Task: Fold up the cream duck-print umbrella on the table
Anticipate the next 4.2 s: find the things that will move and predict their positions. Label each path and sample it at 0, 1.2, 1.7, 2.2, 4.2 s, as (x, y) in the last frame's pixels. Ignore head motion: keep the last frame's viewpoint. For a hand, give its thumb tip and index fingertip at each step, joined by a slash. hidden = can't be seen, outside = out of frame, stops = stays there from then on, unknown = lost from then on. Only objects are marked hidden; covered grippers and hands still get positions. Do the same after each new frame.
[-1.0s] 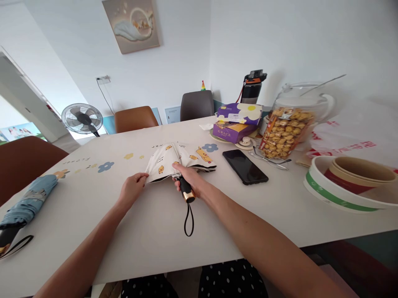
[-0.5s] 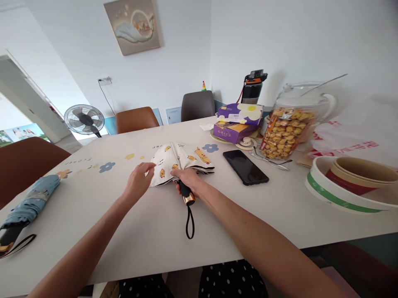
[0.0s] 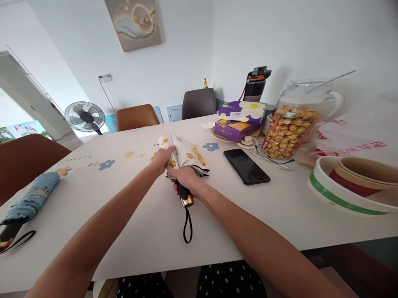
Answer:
cream duck-print umbrella: (178, 165) (173, 168) (175, 169) (174, 167) (169, 167)
left hand: (176, 145)/(173, 148) (190, 155)/(189, 146) (209, 167)/(211, 167) (206, 158)/(211, 159) (164, 144)/(160, 143)

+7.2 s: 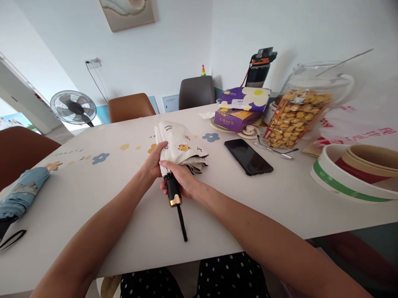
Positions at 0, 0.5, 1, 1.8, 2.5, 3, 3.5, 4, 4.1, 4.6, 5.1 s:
cream duck-print umbrella: (173, 156) (176, 162) (179, 156) (174, 156) (175, 150) (175, 151) (166, 151) (161, 161) (165, 164) stops
left hand: (169, 142)/(177, 149) (184, 144)/(183, 139) (211, 151)/(209, 148) (127, 165)/(134, 155) (132, 168)/(137, 162) (168, 137)/(161, 131) (154, 132)/(163, 134) (141, 130)/(150, 135) (145, 137)/(148, 142) (162, 142)/(166, 145) unknown
right hand: (161, 162)/(162, 170) (164, 166)/(165, 169) (165, 167)/(165, 170) (165, 157)/(169, 165) (171, 161)/(175, 163) (165, 170)/(169, 175) (157, 167)/(159, 173) (150, 178)/(157, 182) (152, 179)/(157, 184) (154, 174)/(160, 178) (158, 176)/(162, 177)

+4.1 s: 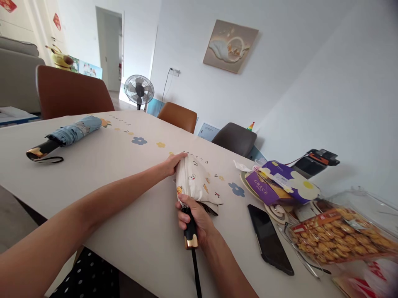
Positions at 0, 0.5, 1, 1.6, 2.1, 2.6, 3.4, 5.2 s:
cream duck-print umbrella: (193, 187) (197, 186) (200, 189) (200, 193) (196, 183) (197, 182) (204, 180) (202, 179)
left hand: (190, 152)/(187, 156) (202, 166)/(200, 169) unknown
right hand: (180, 193)/(180, 200) (184, 191)/(184, 197) (185, 194)/(187, 197) (184, 197)/(187, 199) (185, 193)/(187, 196) (200, 183)/(195, 192) (198, 188)/(202, 192) (195, 196)/(190, 195)

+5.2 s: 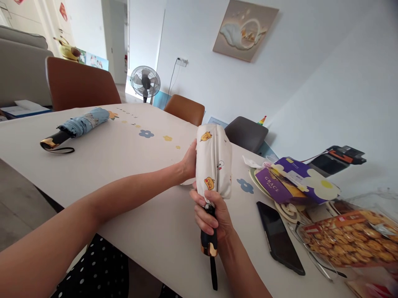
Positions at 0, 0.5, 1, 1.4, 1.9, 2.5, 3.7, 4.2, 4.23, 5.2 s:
cream duck-print umbrella: (212, 174) (204, 176) (219, 179) (213, 184) (215, 181) (216, 187) (213, 177) (217, 176) (218, 176) (209, 179)
right hand: (205, 192)/(199, 190) (195, 201)/(184, 193) (203, 184)/(204, 188) (199, 181)/(195, 189) (197, 184)/(194, 186) (200, 185)/(201, 187) (205, 183)/(207, 188) (212, 184)/(215, 187) (212, 184)/(216, 187) (197, 189)/(200, 196)

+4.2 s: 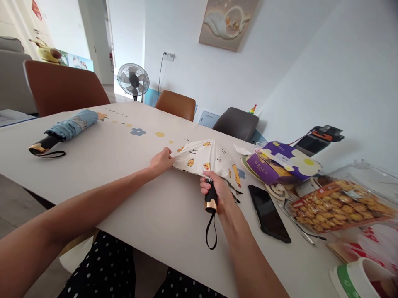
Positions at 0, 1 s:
cream duck-print umbrella: (209, 164) (199, 167)
right hand: (203, 172)/(207, 174) (189, 178)/(192, 184)

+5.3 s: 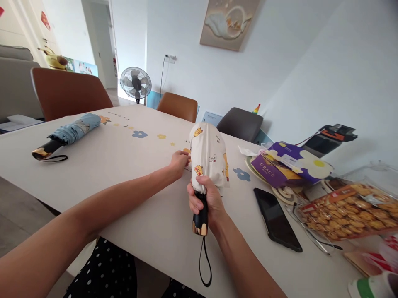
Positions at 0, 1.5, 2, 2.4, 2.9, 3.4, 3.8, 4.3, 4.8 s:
cream duck-print umbrella: (205, 166) (210, 179) (216, 177) (209, 172) (205, 167) stops
left hand: (191, 156)/(190, 153) (226, 192)/(231, 194) (218, 152)/(217, 150) (179, 162)/(175, 162) (177, 163)/(174, 164) (177, 160)/(178, 156) (178, 166)/(178, 166) (178, 166)/(178, 166) (173, 163)/(175, 163)

